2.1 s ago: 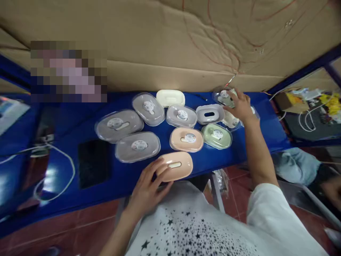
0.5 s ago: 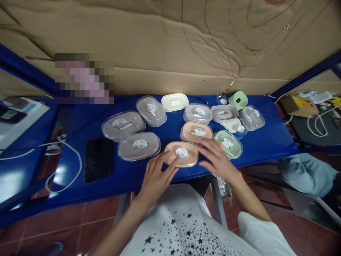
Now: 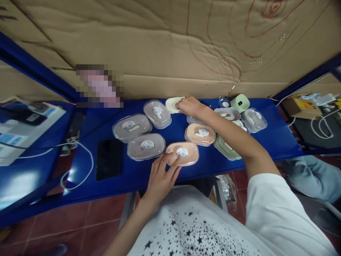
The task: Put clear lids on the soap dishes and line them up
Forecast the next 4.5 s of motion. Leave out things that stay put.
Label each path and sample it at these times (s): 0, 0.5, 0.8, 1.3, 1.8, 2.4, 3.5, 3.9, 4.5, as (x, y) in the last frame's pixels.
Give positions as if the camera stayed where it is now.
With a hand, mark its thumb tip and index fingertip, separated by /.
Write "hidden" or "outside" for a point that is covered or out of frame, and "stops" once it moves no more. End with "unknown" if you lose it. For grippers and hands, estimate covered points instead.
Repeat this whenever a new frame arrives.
peach soap dish: (182, 154) (183, 139) (181, 138) stops
clear lid with sticker: (182, 152) (183, 137) (181, 135) stops
cream soap dish base: (175, 105) (199, 158) (189, 159) (175, 166) (172, 165) (171, 165) (172, 163) (175, 161) hidden
green slotted soap tray: (240, 103) (240, 103) (240, 103) (240, 103) (240, 103) (240, 103) (240, 103) (238, 100) (181, 164)
clear lid with sticker: (157, 112) (157, 112) (157, 112) (148, 115) (162, 116) (160, 107) (165, 108) stops
left hand: (177, 167)/(181, 157) (177, 154)/(180, 139) (173, 176)/(182, 166) (168, 179)/(172, 174) (165, 178)/(169, 174) (165, 178)/(169, 174) (165, 177)/(169, 173) (167, 175)/(171, 171) (169, 179)/(172, 166)
right hand: (179, 111)/(178, 110) (205, 173)/(199, 164) (194, 173)/(186, 171) (148, 125)/(147, 111) (175, 112)/(176, 102) (160, 117)/(161, 99) (212, 98)/(213, 93) (230, 98)/(228, 101) (200, 177)/(186, 173)

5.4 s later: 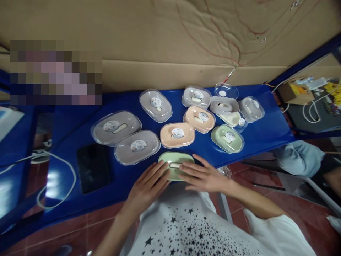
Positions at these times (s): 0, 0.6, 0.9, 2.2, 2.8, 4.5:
green slotted soap tray: (176, 166) (173, 162) (174, 162) (169, 156) (169, 148) (146, 152)
clear lid with sticker: (226, 92) (225, 92) (254, 92) (169, 154) (168, 147) (144, 151)
gray slotted soap tray: (224, 106) (224, 106) (224, 106) (224, 106) (224, 106) (186, 153)
cream soap dish base: (231, 119) (231, 119) (231, 119) (231, 119) (231, 119) (225, 114)
clear lid with sticker: (241, 123) (241, 123) (241, 123) (241, 123) hidden (233, 119)
left hand: (167, 180)/(174, 172) (165, 176)/(170, 168) (165, 177)/(171, 169) (161, 169)/(158, 150) (162, 161)/(159, 146) (183, 174)/(190, 169)
right hand: (188, 183)/(179, 176) (227, 95)/(232, 97) (273, 100)/(264, 94) (170, 171)/(162, 157) (229, 131)/(224, 121) (228, 112)/(226, 104)

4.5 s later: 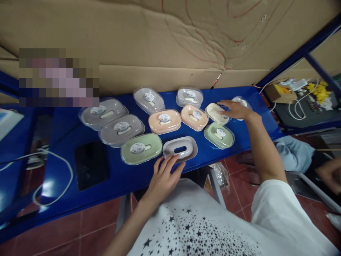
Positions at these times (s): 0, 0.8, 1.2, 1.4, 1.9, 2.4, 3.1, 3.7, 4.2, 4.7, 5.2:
gray slotted soap tray: (180, 149) (180, 146) (178, 145) (178, 145) (178, 145) (178, 145) (188, 167) (171, 158) (175, 152) stops
cream soap dish base: (216, 112) (209, 97) (192, 128) (174, 160) (155, 176) (142, 180) (166, 163) hidden hidden hidden hidden
clear lid with sticker: (224, 117) hidden hidden hidden (179, 162) (216, 108) (213, 109) (213, 109) (213, 109) (213, 108) (213, 121)
left hand: (177, 169)/(184, 164) (177, 166)/(183, 161) (175, 169)/(179, 163) (154, 177)/(150, 171) (149, 189)/(146, 179) (140, 194)/(135, 187) (165, 176)/(159, 160) (171, 177)/(165, 159) (173, 169)/(168, 159) (170, 169)/(167, 159) (167, 169)/(166, 159)
right hand: (218, 111)/(217, 103) (205, 110)/(211, 91) unknown

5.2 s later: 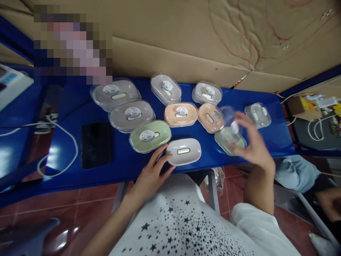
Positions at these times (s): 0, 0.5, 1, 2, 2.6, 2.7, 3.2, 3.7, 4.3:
peach soap dish: (181, 114) (181, 114) (181, 114) (181, 114) (181, 114) (181, 114) (181, 114) (197, 108) (196, 108)
clear lid with sticker: (181, 112) (181, 112) (181, 112) (181, 112) (181, 112) (181, 112) (181, 112) (198, 104) (197, 104)
green slotted soap tray: (150, 137) (150, 137) (150, 137) (155, 135) (173, 126) stops
clear lid with sticker: (149, 135) (149, 135) (149, 135) (153, 133) (172, 123) stops
gray slotted soap tray: (183, 151) (185, 149) (185, 151) (191, 155) stops
clear lid with sticker: (231, 127) (186, 148) (186, 149) (194, 154) stops
gray soap dish: (166, 89) (166, 89) (166, 89) (166, 89) (166, 89) (167, 89) (179, 87) stops
clear lid with sticker: (167, 85) (167, 85) (167, 85) (167, 85) (167, 85) (167, 85) (181, 83) stops
gray lidded soap dish: (132, 116) (132, 116) (132, 116) (132, 116) (132, 116) (132, 116) (132, 116) (155, 113) (163, 111)
gray lidded soap dish: (116, 93) (116, 93) (116, 93) (116, 93) (116, 93) (116, 93) (116, 93) (116, 93) (134, 92)
peach lidded soap dish: (211, 117) (211, 117) (211, 117) (213, 117) (219, 118) (219, 118) (221, 117) stops
gray lidded soap dish: (207, 93) (207, 93) (207, 93) (207, 93) (213, 91) (214, 92) (223, 93) stops
left hand: (172, 165)/(173, 155) (175, 162)/(174, 146) (176, 162)/(174, 144) (156, 148)/(154, 134) (172, 117)/(169, 105) (174, 108)/(170, 98) (181, 107)/(183, 91) (155, 113)/(154, 104) (151, 105)/(145, 92)
right hand: (226, 140)/(231, 119) (195, 160)/(183, 147) (193, 162)/(182, 149) (214, 103)/(212, 93) (213, 101)/(210, 92) (210, 103)/(207, 93) (217, 106)/(220, 94) (207, 114)/(200, 107) (222, 124)/(226, 111)

